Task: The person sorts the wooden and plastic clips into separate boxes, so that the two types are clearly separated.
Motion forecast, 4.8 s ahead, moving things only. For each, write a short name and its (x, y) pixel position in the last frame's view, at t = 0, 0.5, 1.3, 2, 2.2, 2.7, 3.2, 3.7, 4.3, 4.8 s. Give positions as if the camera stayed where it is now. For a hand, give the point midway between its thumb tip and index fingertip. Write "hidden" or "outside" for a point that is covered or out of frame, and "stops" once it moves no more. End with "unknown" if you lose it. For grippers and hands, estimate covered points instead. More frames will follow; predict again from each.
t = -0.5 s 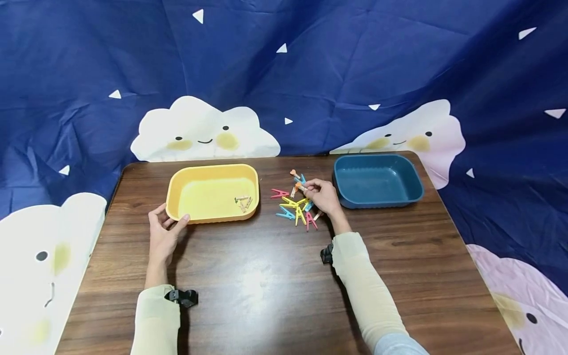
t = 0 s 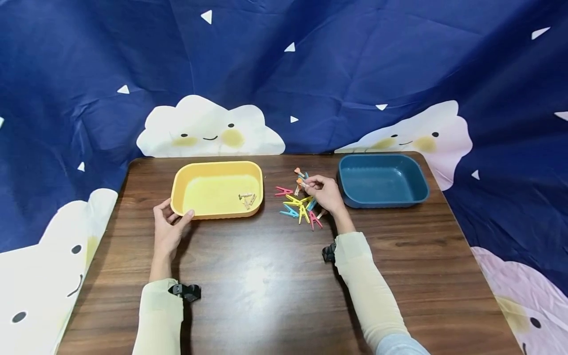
wooden clip with orange decoration: (303, 183) (296, 182) (282, 183) (270, 187) (267, 188) (260, 191) (256, 193) (253, 199) stops
right hand: (312, 185) (305, 185) (291, 186) (280, 189) (277, 190) (270, 193) (267, 194) (265, 194) (267, 193) (273, 188)

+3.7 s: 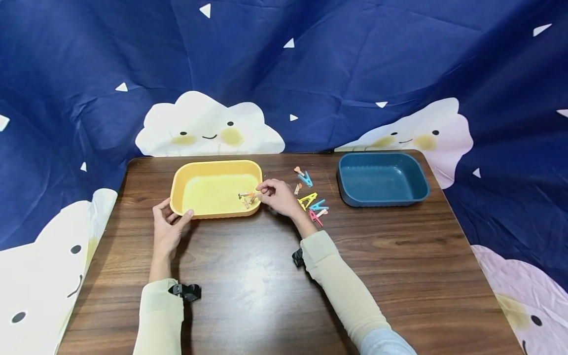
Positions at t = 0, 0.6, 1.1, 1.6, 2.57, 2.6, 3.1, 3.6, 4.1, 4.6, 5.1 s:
right hand: (264, 193) (267, 192) (273, 187) (284, 182) (300, 170) stops

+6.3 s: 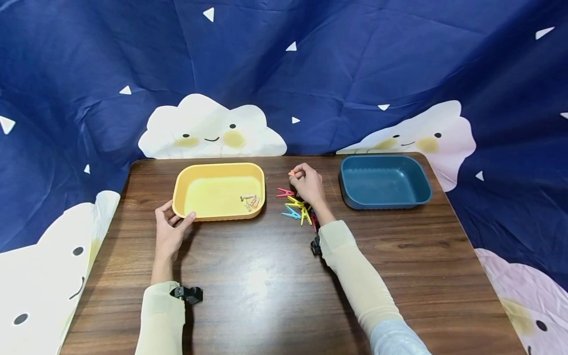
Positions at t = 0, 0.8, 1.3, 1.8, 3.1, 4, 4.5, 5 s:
wooden clip with peach decoration: (293, 174) (284, 177) (278, 179) (268, 185) (255, 196) stops
right hand: (298, 175) (291, 177) (283, 181) (273, 187) (262, 195) (283, 189) (298, 184) (305, 186)

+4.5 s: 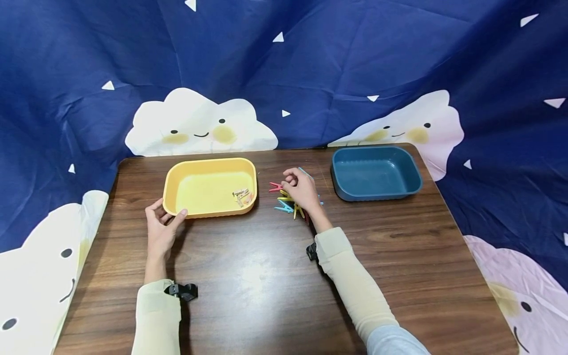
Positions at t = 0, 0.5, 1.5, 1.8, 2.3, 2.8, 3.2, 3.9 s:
right hand: (289, 178) (297, 180) (296, 182) (296, 184) (300, 181) (301, 180) (300, 181) (292, 182)

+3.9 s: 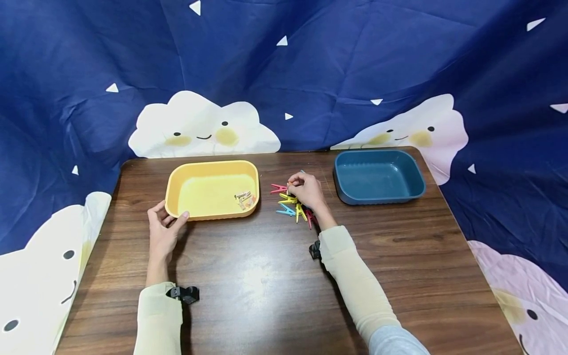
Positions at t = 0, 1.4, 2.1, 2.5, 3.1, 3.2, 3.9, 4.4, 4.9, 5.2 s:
wooden clip with brownish decoration: (288, 187) (270, 190) (263, 190) (257, 190) (249, 196) stops
right hand: (295, 184) (277, 186) (270, 185) (263, 187) (259, 189) (259, 189) (270, 192) (283, 189) (299, 189) (306, 191)

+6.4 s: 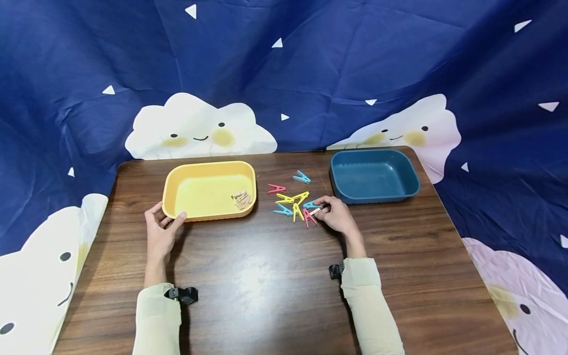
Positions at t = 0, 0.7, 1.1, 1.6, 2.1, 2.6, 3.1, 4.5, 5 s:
pale wooden clip: (315, 211) (314, 210) (314, 209) (315, 207) (314, 201) (309, 198) (304, 197) (280, 189) (270, 189)
right hand: (322, 209) (322, 209) (321, 210) (321, 209) (320, 203) (315, 200) (310, 198) (285, 190) (275, 190)

